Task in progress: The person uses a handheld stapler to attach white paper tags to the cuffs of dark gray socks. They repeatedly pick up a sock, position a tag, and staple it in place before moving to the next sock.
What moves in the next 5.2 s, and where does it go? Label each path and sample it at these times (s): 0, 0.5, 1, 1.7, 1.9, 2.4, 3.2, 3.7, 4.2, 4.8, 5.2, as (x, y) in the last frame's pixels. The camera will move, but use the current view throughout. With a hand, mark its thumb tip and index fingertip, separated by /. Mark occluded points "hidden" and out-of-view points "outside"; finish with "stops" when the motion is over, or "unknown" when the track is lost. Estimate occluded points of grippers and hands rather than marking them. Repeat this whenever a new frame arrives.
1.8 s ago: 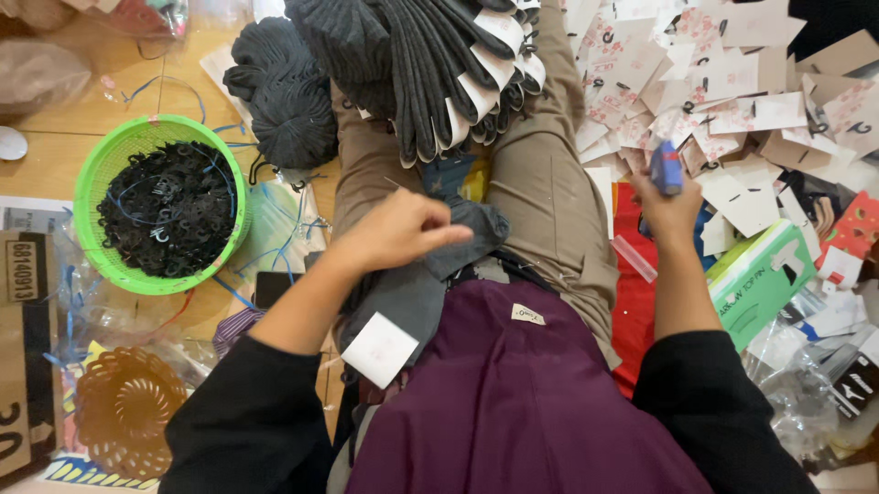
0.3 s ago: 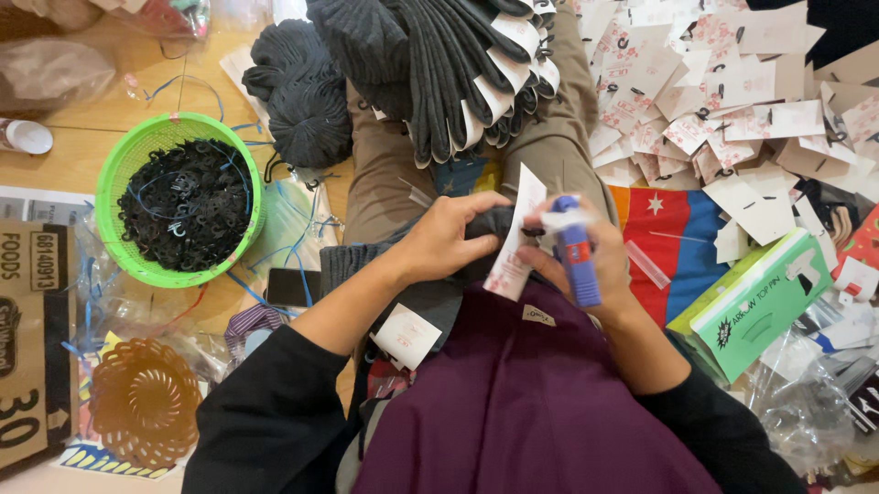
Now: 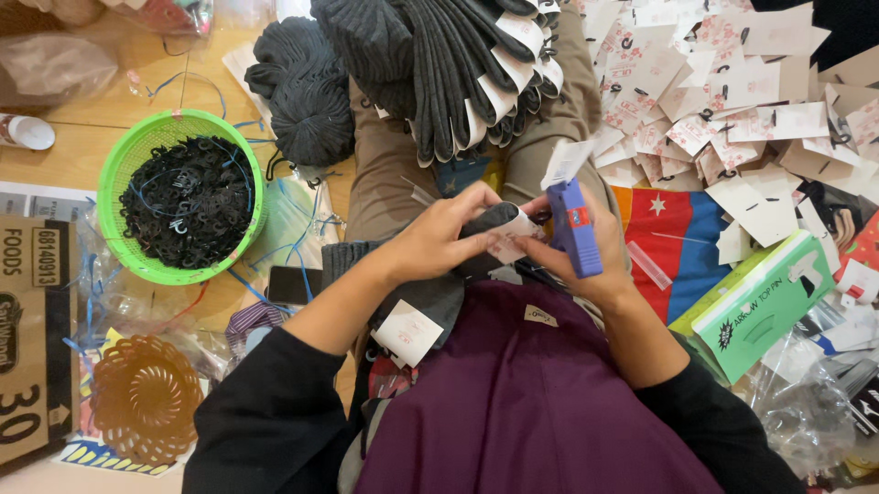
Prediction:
blue tagging gun: (574, 228) (599, 222) (532, 252) (532, 242) (531, 249) (541, 237) (729, 169) (769, 172) (576, 232) (615, 235) (553, 220)
white paper tag with pink print: (511, 236) (510, 235) (483, 195) (496, 193) (494, 195) (504, 200) (410, 311) stops
white paper tag with pink print: hidden hidden hidden hidden hidden hidden hidden hidden (523, 233) (549, 230) (498, 220)
left hand: (503, 240)/(506, 209) (493, 226)/(489, 228) (466, 196)/(455, 204) (490, 221)/(496, 186) (493, 221)/(498, 205) (497, 233)/(492, 177) (441, 226)/(444, 231) (464, 253)/(473, 218) (506, 239)/(509, 227) (494, 234)/(506, 224) (488, 217)/(490, 168)
right hand: (514, 245)/(527, 214) (536, 218)/(550, 206) (496, 255)/(502, 257) (496, 242)/(510, 265) (487, 257)/(503, 272) (514, 230)/(510, 262) (703, 177)/(712, 179) (722, 162)/(737, 157) (528, 231)/(535, 216) (547, 226)/(561, 208) (502, 227)/(522, 197)

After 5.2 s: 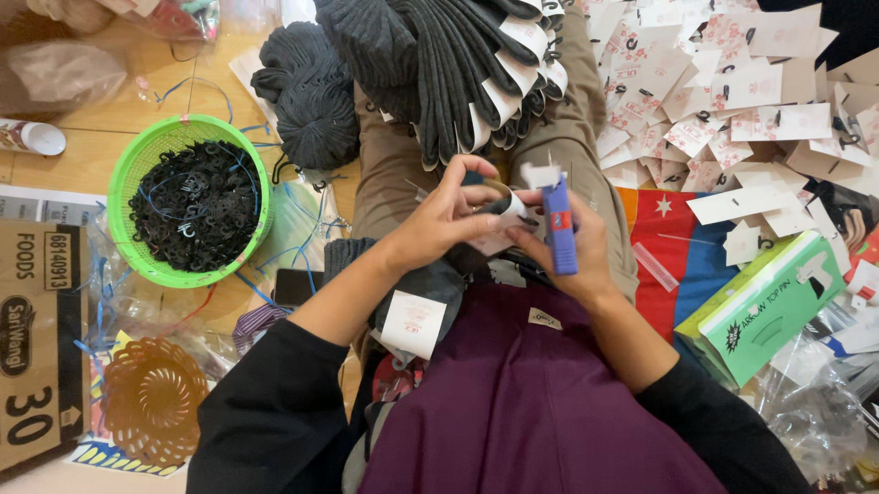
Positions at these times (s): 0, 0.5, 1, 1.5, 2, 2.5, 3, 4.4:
blue tagging gun: (559, 225) (556, 229) (531, 247) (523, 247) (525, 247) (536, 242) (574, 202) (710, 161)
white paper tag with pink print: (503, 225) (495, 204) (480, 191) (488, 190) (485, 190) (486, 199) (504, 235) (401, 351)
left hand: (493, 223)/(495, 174) (478, 211)/(477, 211) (464, 200)/(464, 200) (469, 208)/(471, 205) (489, 224)/(489, 201) (473, 219)/(484, 181) (476, 241)/(487, 197) (456, 272)/(438, 284)
right hand: (507, 233)/(527, 202) (514, 233)/(533, 222) (486, 257)/(499, 267) (484, 248)/(493, 264) (486, 254)/(498, 273) (513, 238)/(511, 265) (525, 206)/(531, 192) (672, 153)/(690, 153)

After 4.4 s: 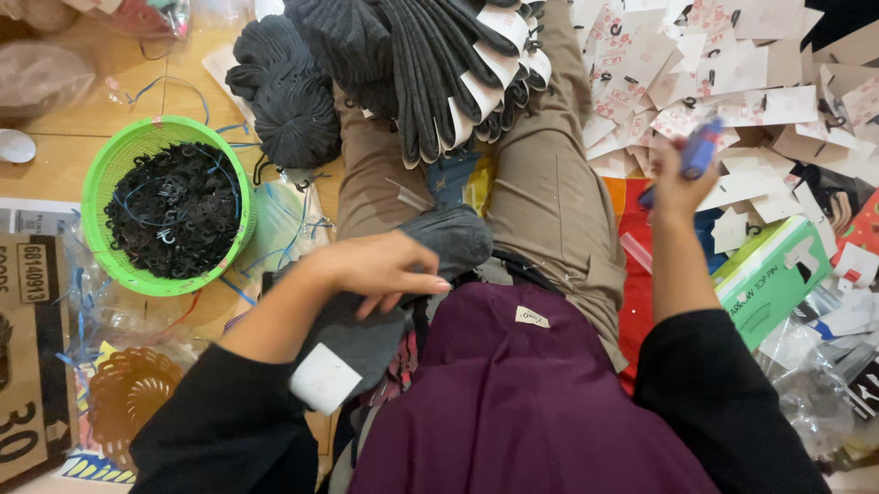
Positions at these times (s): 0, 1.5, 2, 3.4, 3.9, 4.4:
blue tagging gun: (698, 151) (617, 220) (564, 223) (492, 251) (500, 246) (567, 230)
white paper tag with pink print: hidden (533, 219) (470, 240) (448, 203) (425, 199) (398, 210)
left hand: (443, 276)/(426, 288) (496, 222)/(510, 201) (480, 227)/(480, 184) (447, 224)/(453, 218) (459, 224)/(467, 203) (424, 217)/(417, 173)
right hand: (660, 144)/(678, 143) (552, 218)/(559, 200) (502, 236)/(510, 214) (455, 248)/(472, 267) (464, 250)/(482, 267) (508, 253)/(524, 256)

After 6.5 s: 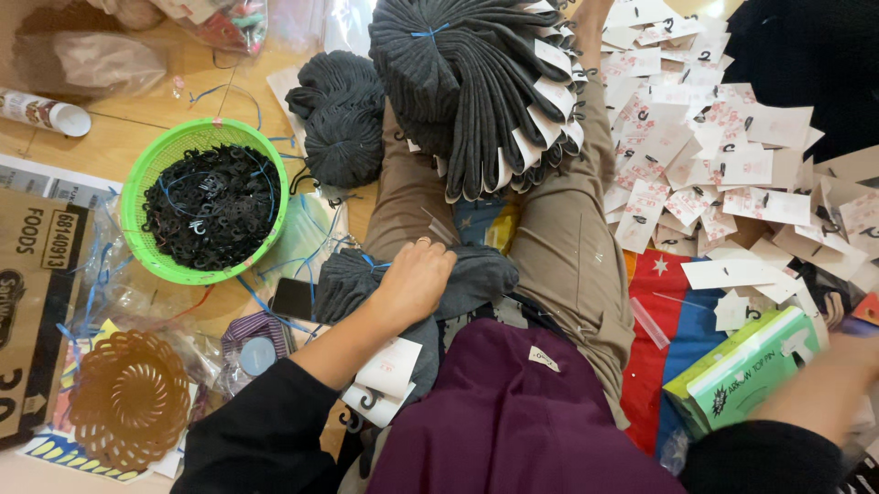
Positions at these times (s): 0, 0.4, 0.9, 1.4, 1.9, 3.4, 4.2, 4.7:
blue tagging gun: (862, 318) (713, 208) (686, 205) (810, 238) hidden (524, 292) (517, 285) (530, 282)
left hand: (435, 278)/(443, 271) (437, 282)/(450, 265) (477, 331)/(483, 307) (503, 296)/(510, 277) (518, 292)/(524, 264) (465, 243)/(462, 239) (482, 258)/(491, 243) (499, 275)/(503, 217)
right hand: (860, 277)/outside (695, 215)/(703, 203) (679, 222)/(690, 196) (797, 222)/(812, 219) (789, 285)/(805, 279) (493, 297)/(502, 299) (485, 287)/(499, 313) (510, 266)/(500, 300)

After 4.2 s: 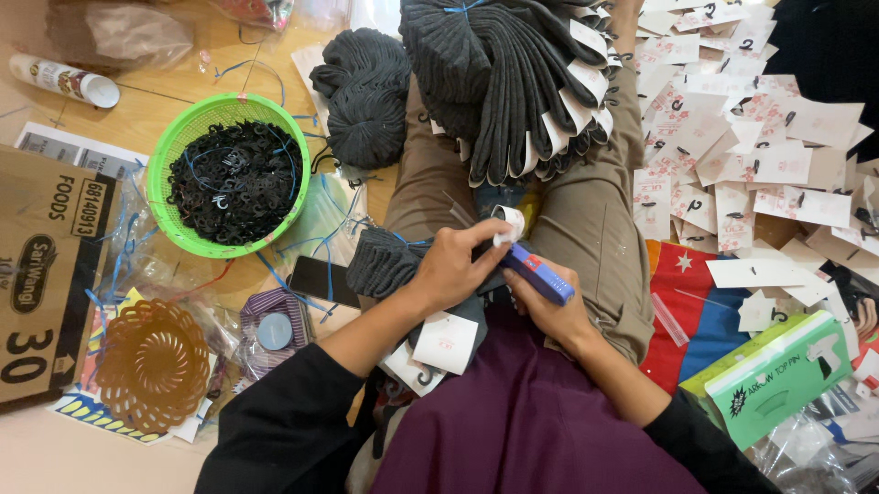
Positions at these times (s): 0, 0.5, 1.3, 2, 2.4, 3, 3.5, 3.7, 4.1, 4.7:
blue tagging gun: (537, 273) (550, 271) (698, 205) (710, 235) (672, 242) (639, 266) (587, 228) (575, 230) (588, 212) (528, 257)
tied bundle of dark gray socks: (426, 280) (427, 280) (402, 290) (405, 289) (406, 291) (441, 275) (431, 277) (426, 274) stops
white paper tag with pink print: (507, 222) (514, 229) (413, 363) stops
white paper tag with pink print: hidden hidden hidden hidden hidden (567, 249) (527, 245) (509, 234) (501, 235) (490, 203)
left hand: (503, 244)/(513, 229) (520, 262)/(527, 202) (465, 249)/(465, 253) (456, 275)/(467, 267) (458, 281)/(476, 266) (540, 261)/(555, 242) (513, 239)/(509, 193) (496, 231)/(496, 225) (490, 223)/(486, 223) (471, 214)/(474, 206)
right hand: (504, 274)/(517, 301) (530, 254)/(518, 288) (677, 208)/(691, 221) (662, 220)/(678, 213) (619, 232)/(637, 222) (575, 252)/(586, 241) (524, 248)/(548, 214) (530, 226)/(550, 209) (532, 205)/(545, 195) (489, 259)/(506, 275)

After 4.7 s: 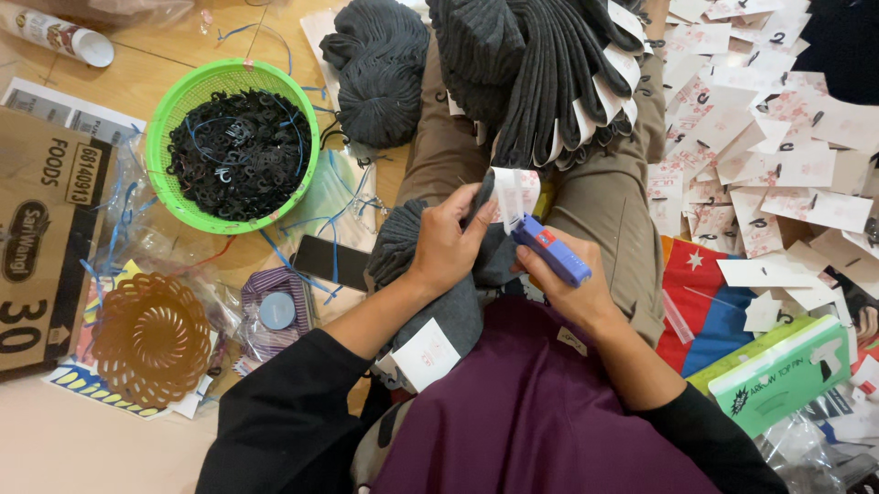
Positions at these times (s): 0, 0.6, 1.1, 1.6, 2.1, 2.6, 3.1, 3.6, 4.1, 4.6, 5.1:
blue tagging gun: (552, 251) (556, 253) (662, 235) (672, 196) (758, 205) (644, 271) (612, 244) (619, 242) (557, 269) (566, 268) (569, 269)
white paper tag with pink print: (515, 193) (524, 197) (506, 187) (440, 334) stops
white paper tag with pink print: hidden hidden hidden hidden hidden (572, 256) (547, 250) (544, 252) (520, 207) (525, 207) (527, 208)
left hand: (494, 204)/(497, 195) (526, 227)/(539, 208) (483, 198)/(478, 149) (489, 239)/(491, 248) (487, 266)/(502, 261) (562, 257)/(570, 248) (536, 246)/(550, 197) (532, 244)/(527, 238) (503, 212)/(493, 212) (508, 210)/(508, 204) (509, 213)/(511, 203)
right hand: (511, 251)/(527, 269) (517, 263)/(523, 277) (624, 232)/(609, 217) (652, 206)/(664, 215) (712, 193)/(724, 192) (584, 265)/(593, 257) (554, 248)/(572, 229) (567, 234)/(585, 221) (521, 272)/(530, 281) (524, 264)/(539, 283) (529, 268)/(525, 285)

